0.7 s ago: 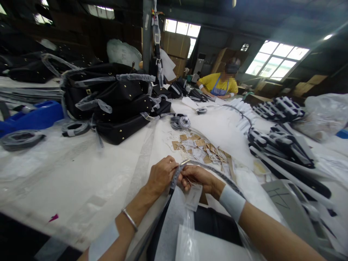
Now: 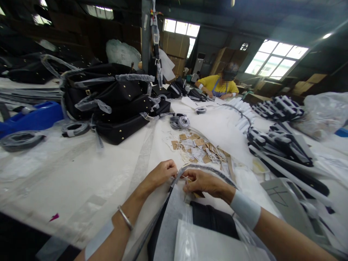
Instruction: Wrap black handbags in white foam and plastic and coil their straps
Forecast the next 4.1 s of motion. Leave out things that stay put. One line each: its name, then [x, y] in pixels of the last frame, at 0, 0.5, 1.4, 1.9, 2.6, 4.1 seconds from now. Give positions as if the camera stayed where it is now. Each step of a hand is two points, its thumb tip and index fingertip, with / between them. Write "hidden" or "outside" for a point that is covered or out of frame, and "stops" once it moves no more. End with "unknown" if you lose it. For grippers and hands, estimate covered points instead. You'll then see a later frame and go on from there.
black handbag wrapped in foam and plastic: [199, 226] [199, 227] [199, 229] [198, 228] [199, 229] [237, 249]
brown hang tag with string: [196, 194] [188, 180] [176, 179] [172, 176] [169, 174] [163, 172]
left hand: [176, 171]/[175, 173] [176, 171]/[174, 173] [177, 169]/[173, 171] [175, 170]/[175, 155] [168, 172]/[164, 176] [153, 170]/[149, 155]
right hand: [184, 192]/[180, 182] [185, 175]/[186, 171] [170, 172]/[175, 172] [172, 168]/[173, 167] [175, 173]/[179, 172] [213, 184]/[206, 168]

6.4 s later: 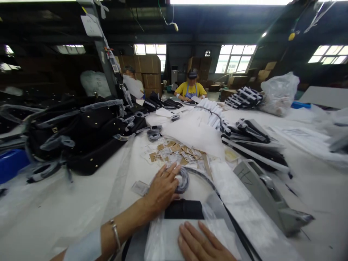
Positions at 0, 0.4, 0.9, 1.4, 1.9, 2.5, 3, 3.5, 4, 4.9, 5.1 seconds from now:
black handbag wrapped in foam and plastic: hidden [187, 240] [188, 239] [189, 237] [190, 233] [190, 235] [192, 234] [193, 238] [191, 239] [183, 239] [187, 239]
coiled strap in plastic: [180, 180] [179, 185] [181, 189] [178, 190] [174, 193] [174, 191] [175, 190] [172, 188] [173, 189] [167, 190] [169, 189]
white paper strip: hidden hidden hidden hidden [200, 166] [204, 163] [195, 167] [178, 174] [175, 193] [169, 193] [171, 189]
left hand: [177, 192]/[178, 181] [162, 180]/[166, 169] [165, 181]/[169, 180] [168, 180]/[171, 181] [168, 185]/[170, 180] [170, 183]/[172, 179] [170, 183]/[172, 179] [167, 180]/[169, 176] [167, 181]/[169, 176] unknown

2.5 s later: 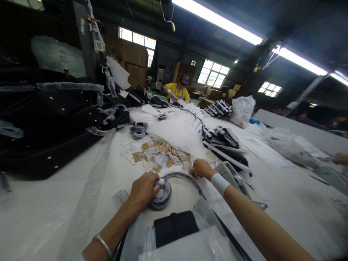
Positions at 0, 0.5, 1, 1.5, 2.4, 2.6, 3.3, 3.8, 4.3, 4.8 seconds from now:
black handbag wrapped in foam and plastic: [177, 238] [178, 237] [180, 240] [179, 242] [177, 244] [178, 243] [178, 242] [178, 243] stops
coiled strap in plastic: [160, 194] [161, 192] [159, 190] [159, 191] [158, 193] [157, 192] [161, 182] [163, 185] [162, 185] [155, 191]
white paper strip: [190, 164] [185, 168] [175, 175] [167, 196] [164, 196] [165, 192] [161, 172] [164, 177] [161, 176] hidden

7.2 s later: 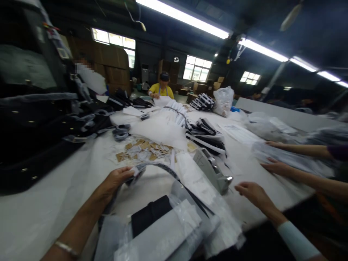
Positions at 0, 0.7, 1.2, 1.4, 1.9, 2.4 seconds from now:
coiled strap in plastic: hidden [148, 173] [147, 175] [147, 174] [142, 180] [144, 183]
right hand: [235, 187]/[239, 194] [134, 177]/[139, 184] [135, 180]/[138, 184] [137, 183]/[138, 178] [138, 182]/[144, 184] [139, 179]/[129, 170]

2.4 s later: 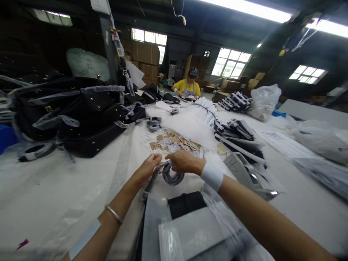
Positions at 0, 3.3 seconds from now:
black handbag wrapped in foam and plastic: [189, 221] outside
coiled strap in plastic: [173, 173] [312, 176]
left hand: [165, 155]/[164, 157] [224, 194]/[219, 190]

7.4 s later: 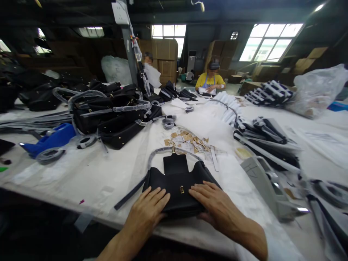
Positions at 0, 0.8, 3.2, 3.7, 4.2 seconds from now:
black handbag with gold clasp: [179, 188] [181, 187] [181, 176] [177, 180] [173, 184]
white foam sheet: [209, 129] [209, 129] [209, 129] [204, 123] [194, 181]
left hand: [162, 207]/[171, 194] [169, 203]/[178, 193] unknown
right hand: [198, 214]/[189, 193] [185, 192]/[184, 193] [199, 169]/[195, 166] [225, 138]/[221, 138] [202, 192]/[201, 197]

